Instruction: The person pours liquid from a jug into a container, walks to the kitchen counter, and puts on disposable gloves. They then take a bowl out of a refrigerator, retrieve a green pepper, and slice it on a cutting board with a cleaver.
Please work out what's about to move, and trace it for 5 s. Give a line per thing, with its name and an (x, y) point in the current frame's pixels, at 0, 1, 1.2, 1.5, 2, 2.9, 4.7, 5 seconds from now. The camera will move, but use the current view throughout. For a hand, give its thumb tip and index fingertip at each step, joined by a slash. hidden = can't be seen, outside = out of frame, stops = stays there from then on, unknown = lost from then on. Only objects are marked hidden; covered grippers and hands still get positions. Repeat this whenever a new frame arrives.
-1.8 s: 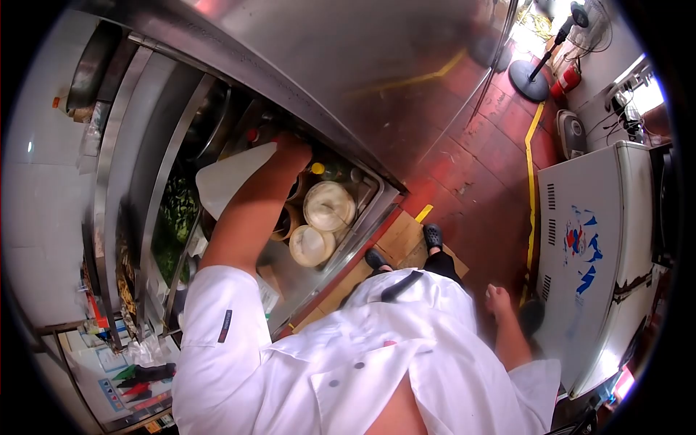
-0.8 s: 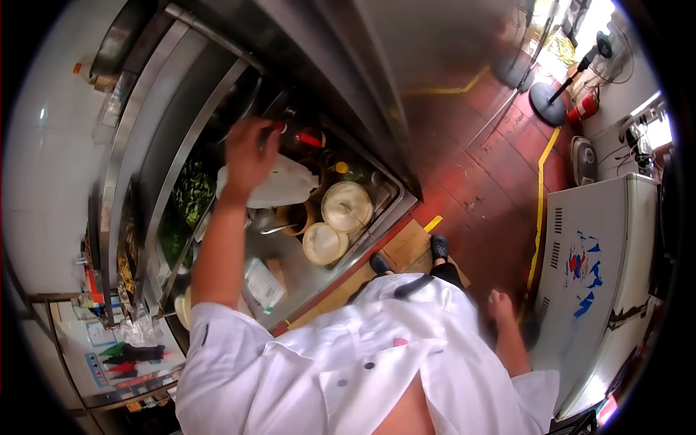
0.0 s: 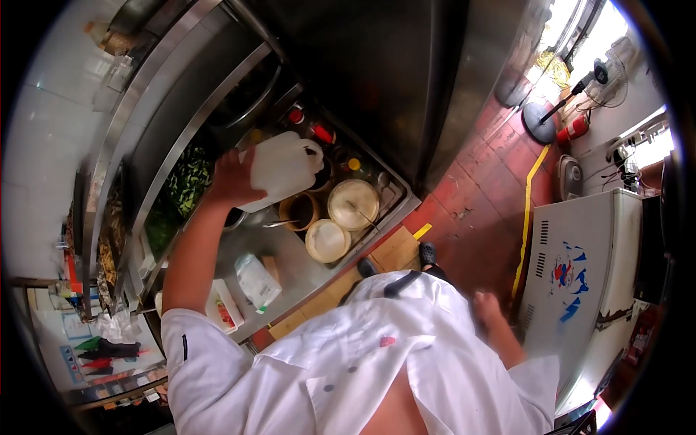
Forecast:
left hand: (260, 193)/(252, 143) (285, 189)/(277, 138) (279, 178)/(259, 130) (239, 202)/(208, 183) (257, 255)/(240, 245) (251, 203)/(225, 165) (278, 307)/(275, 309) (257, 302)/(264, 305)
right hand: (477, 293)/(478, 299) (480, 291)/(481, 297) (479, 286)/(481, 291) (477, 291)/(478, 294) (466, 267)/(472, 256) (453, 319)/(459, 318) (471, 312)/(466, 313) (453, 300)/(455, 299)

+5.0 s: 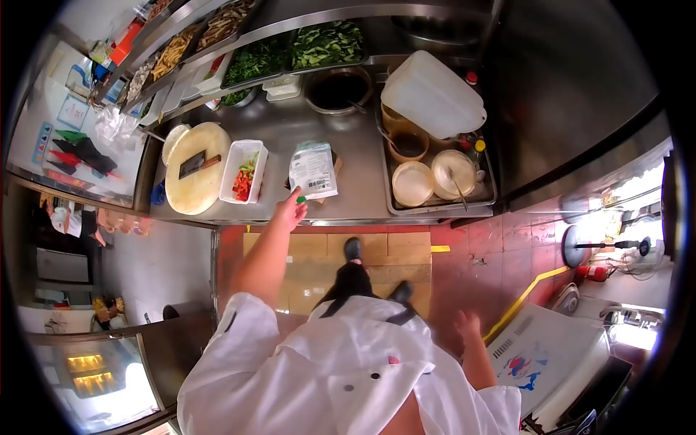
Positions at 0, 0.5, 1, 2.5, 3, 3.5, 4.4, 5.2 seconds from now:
green and white glove packet: (313, 172) (290, 160) (261, 151) (301, 166) (293, 131) (288, 188) (266, 209) (275, 220)
left hand: (299, 191)/(299, 199) (268, 181)/(269, 180) (229, 174)/(238, 158) (285, 176)/(298, 156) (285, 200)/(288, 146) (286, 170)/(306, 139) (271, 168)/(282, 179) (267, 186)/(266, 182)
right hand: (458, 313)/(458, 313) (348, 230)/(357, 218) (282, 157)/(279, 159) (311, 134)/(318, 125) (275, 140)/(297, 148) (293, 136)/(302, 161) (276, 170)/(285, 189) (420, 153)/(386, 179)

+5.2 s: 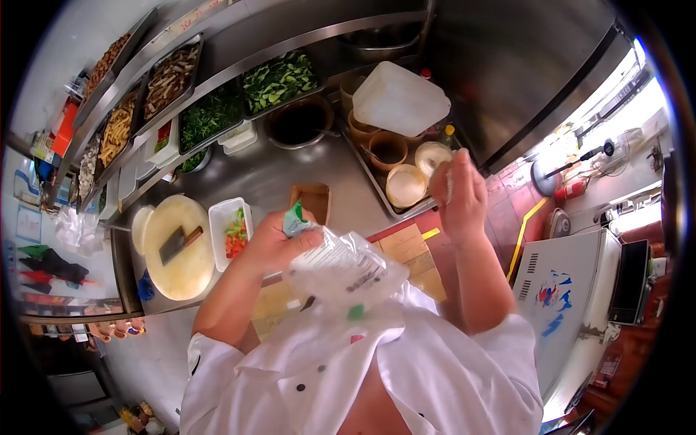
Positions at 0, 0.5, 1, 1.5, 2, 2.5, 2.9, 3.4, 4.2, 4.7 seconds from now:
green and white glove packet: (343, 266) (330, 248) (297, 309) (220, 320) (174, 335) (145, 305) (165, 297) (277, 334) (286, 325) (223, 307)
torn scrap of plastic packet: (449, 185) (366, 208) (253, 261) (215, 278) (125, 240) (110, 242) hidden hidden hidden hidden
left hand: (319, 237)/(314, 234) (311, 247)/(303, 221) (296, 301)/(285, 289) (214, 317)/(211, 311) (170, 335)/(170, 333) (142, 307)/(143, 300) (159, 292)/(165, 275) (281, 350)/(276, 309) (264, 336)/(266, 341) (201, 288)/(214, 291)
right hand: (464, 157)/(439, 188) (369, 218)/(363, 208) (338, 256)/(337, 256) (241, 268)/(248, 270) (135, 236)/(137, 238) (142, 274)/(143, 273) (169, 290)/(167, 288) (291, 344)/(295, 330) (307, 308)/(303, 308) (239, 303)/(242, 298)

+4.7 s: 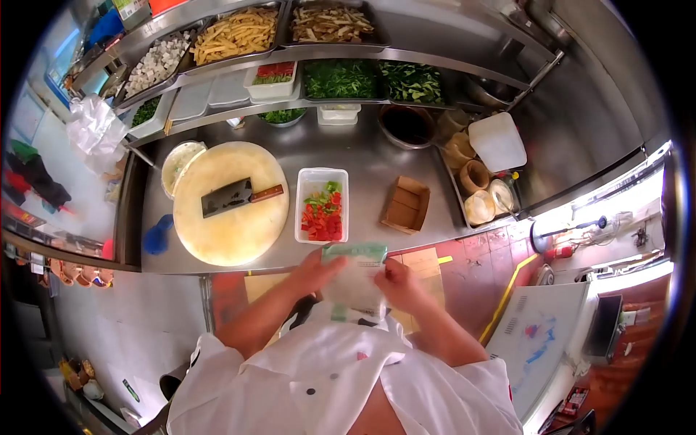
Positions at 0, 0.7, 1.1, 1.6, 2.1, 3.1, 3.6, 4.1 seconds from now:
green and white glove packet: (353, 278) (350, 244) (355, 235) (348, 240) (339, 242) (304, 262) (350, 279) (346, 275)
folded stack of disposable gloves: hidden (391, 237) (395, 232) (388, 223) (370, 222) (416, 191) (407, 203) (407, 203)
left hand: (342, 251)/(346, 258) (322, 252)/(320, 254) (336, 249)/(339, 247) (316, 261)/(322, 259) (323, 228)/(318, 234) (280, 262)/(277, 272) (323, 283)/(320, 294) (317, 276)/(314, 288)
right hand: (377, 275)/(376, 270) (389, 235)/(381, 239) (393, 229)/(388, 230) (383, 222)/(384, 227) (369, 221)/(372, 219) (438, 176)/(428, 180) (427, 192)/(429, 196) (454, 188)/(450, 195)

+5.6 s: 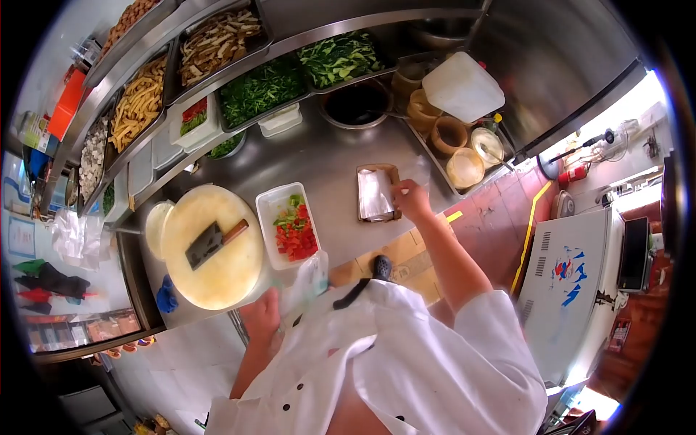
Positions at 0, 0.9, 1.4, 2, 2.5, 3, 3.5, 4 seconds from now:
green and white glove packet: (306, 285) (308, 292) (311, 286) (311, 290) (300, 291) (324, 288) (396, 299) (412, 318)
small brown cardboard box: (378, 192) (378, 192) (378, 192) (378, 192) (378, 192) (430, 255) (475, 262) (433, 214)
folded stack of disposable gloves: (375, 194) (375, 194) (375, 194) (375, 194) (375, 194) (427, 254) (472, 262) (429, 213)
left hand: (272, 294)/(272, 298) (274, 302)/(277, 308) (278, 297)/(281, 303) (281, 304)/(279, 303) (272, 301)/(277, 307) (298, 279)/(297, 292) (384, 297)/(374, 307) (401, 317)/(397, 333)
right hand: (395, 189)/(398, 190) (386, 187)/(390, 191) (435, 157)/(438, 159) (417, 173)/(422, 158) (382, 217)/(377, 224) (432, 287)/(428, 288) (468, 282)/(463, 283) (428, 221)/(426, 223)

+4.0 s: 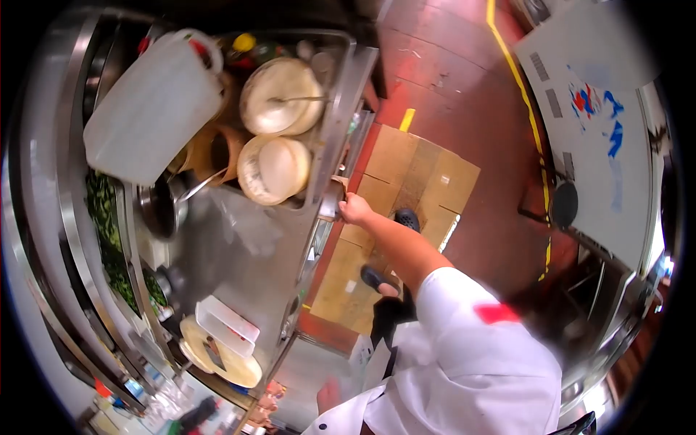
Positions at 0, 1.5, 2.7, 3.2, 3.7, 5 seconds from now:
green and white glove packet: (357, 364) outside outside outside outside outside
left hand: (331, 380)/(338, 392) outside outside outside outside outside
right hand: (343, 203)/(346, 203) outside outside outside outside outside

